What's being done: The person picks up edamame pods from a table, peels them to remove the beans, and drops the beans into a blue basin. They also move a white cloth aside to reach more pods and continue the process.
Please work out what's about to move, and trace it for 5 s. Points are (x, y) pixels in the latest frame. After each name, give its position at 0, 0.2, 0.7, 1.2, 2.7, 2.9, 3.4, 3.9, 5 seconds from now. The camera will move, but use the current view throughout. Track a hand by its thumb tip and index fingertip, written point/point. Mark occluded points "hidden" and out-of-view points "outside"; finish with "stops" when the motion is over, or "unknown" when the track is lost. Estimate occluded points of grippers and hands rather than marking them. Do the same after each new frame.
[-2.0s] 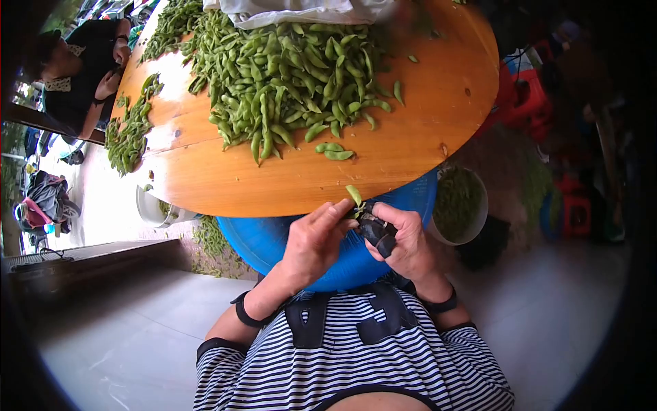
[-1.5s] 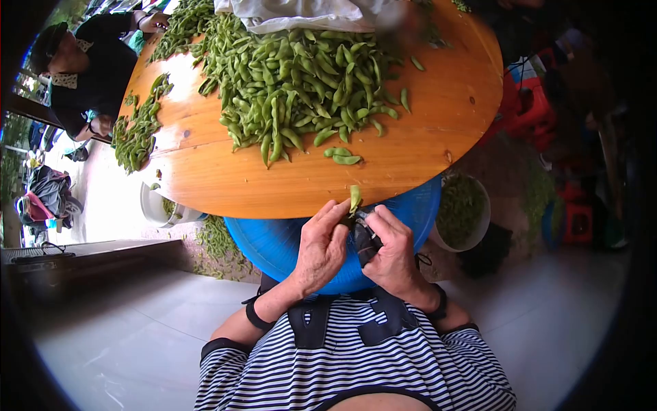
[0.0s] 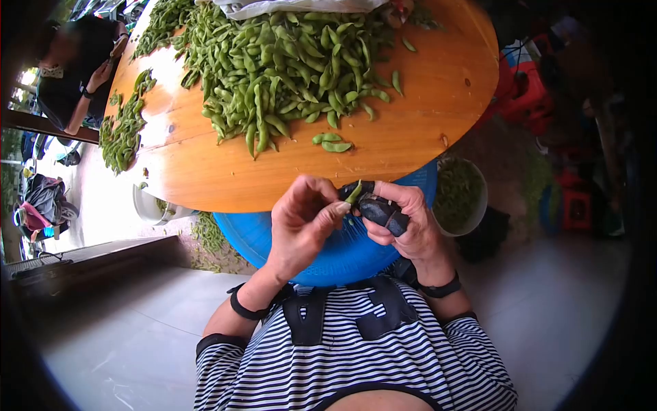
green edamame pod: (354, 194) (353, 201) (353, 201) (468, 172) hidden hidden hidden hidden hidden
green edamame pod: (327, 138) (327, 138) (327, 138) (327, 138) (362, 202) (362, 199) (355, 201) (354, 198) (486, 195)
left hand: (344, 206)/(338, 195) (336, 203)/(338, 190) (335, 215)/(351, 185) (302, 166)/(325, 148) (349, 207)/(352, 201) (357, 209)/(358, 204) (349, 198)/(360, 203) (346, 194)/(360, 194) (460, 197)/(448, 204)
right hand: (383, 207)/(359, 213) (387, 206)/(360, 214) (365, 225)/(364, 210) (475, 198)/(477, 182) (375, 218)/(372, 213) (376, 218)/(375, 210) (368, 219)/(370, 206) (367, 215)/(367, 203) (498, 201)/(498, 186)

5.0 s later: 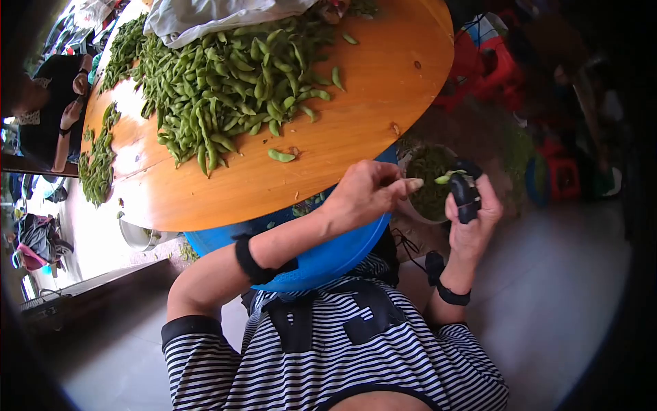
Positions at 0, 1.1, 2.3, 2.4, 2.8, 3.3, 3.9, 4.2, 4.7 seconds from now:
green edamame pod: (445, 179) (315, 205) hidden hidden hidden hidden hidden hidden hidden
green edamame pod: (280, 156) (280, 156) (293, 166) (306, 180) (340, 192) (330, 184) (332, 198) (425, 162) hidden
left hand: (415, 185)/(405, 194) (305, 214)/(308, 221) (280, 175)/(283, 172) (289, 185)/(291, 187) (333, 189)/(337, 193) (317, 192)/(314, 190) (313, 203)/(317, 188) (283, 157)/(292, 139) (266, 144)/(268, 134)
right hand: (460, 184)/(458, 167) (327, 212)/(317, 194) (353, 212)/(341, 187) (333, 213)/(323, 193) (354, 196)/(353, 171) (345, 204)/(331, 206) (348, 207)/(334, 212) (436, 183)/(434, 170) (415, 191)/(405, 174)

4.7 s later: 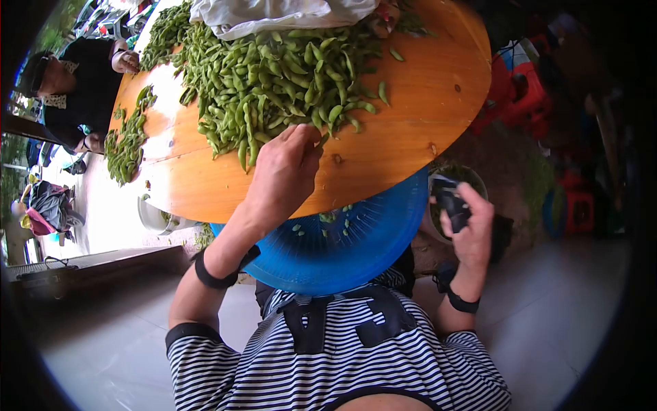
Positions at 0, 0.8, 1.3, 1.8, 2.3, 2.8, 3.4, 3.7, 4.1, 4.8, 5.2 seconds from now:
green edamame pod: (322, 140) (348, 218) (348, 214) (342, 218) (337, 210) (345, 205) hidden hidden hidden hidden hidden
left hand: (313, 149)/(317, 139) (341, 222)/(342, 218) (346, 224)/(342, 213) (338, 220)/(340, 229) (329, 213)/(347, 210) (336, 215)/(355, 202) (343, 244)/(349, 241) (377, 246)/(381, 237) (416, 295)/(431, 247) (418, 271)/(415, 259) (416, 291)/(413, 252)
right hand: (447, 210)/(439, 194) (380, 223)/(368, 228) (359, 232)/(362, 218) (357, 233)/(356, 230) (356, 219)/(352, 217) (362, 216)/(362, 209) (483, 221)/(479, 195) (509, 190)/(480, 143) (476, 138)/(434, 109) (386, 159)/(386, 139) (372, 167)/(359, 154)

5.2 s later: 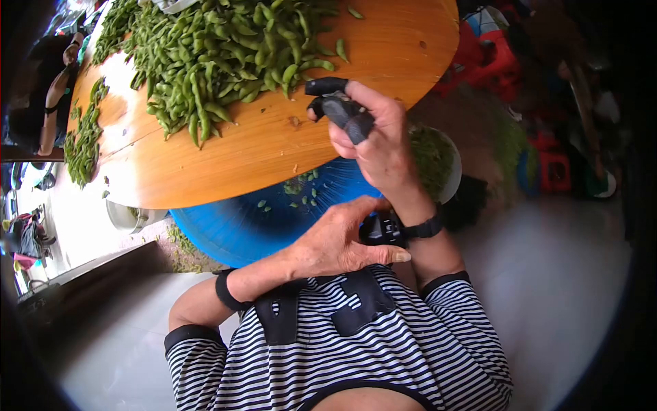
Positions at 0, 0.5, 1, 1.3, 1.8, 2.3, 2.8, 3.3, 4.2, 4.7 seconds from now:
left hand: (399, 258)/(390, 215) (110, 44)/(154, 35) (179, 26)/(211, 26) (247, 76)/(243, 71) (226, 92)/(221, 66) (225, 80)/(220, 75) (190, 152)/(196, 139) (212, 119)/(218, 99) (262, 139)/(270, 147) (280, 162)/(269, 158)
right hand: (334, 122)/(318, 108) (255, 225)/(232, 188) (233, 260)/(222, 236) (238, 263)/(225, 242) (227, 274)/(218, 252) (224, 276)/(210, 253) (321, 198)/(310, 176) (335, 157)/(324, 140) (291, 127)/(276, 132) (297, 150)/(301, 154)

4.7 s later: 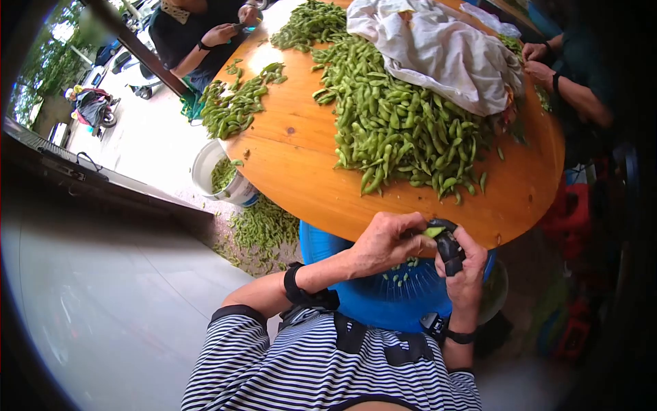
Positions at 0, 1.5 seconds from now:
left hand: (425, 246)/(417, 238) (370, 193)/(369, 185)
right hand: (445, 246)/(442, 248) (509, 284)/(510, 260)

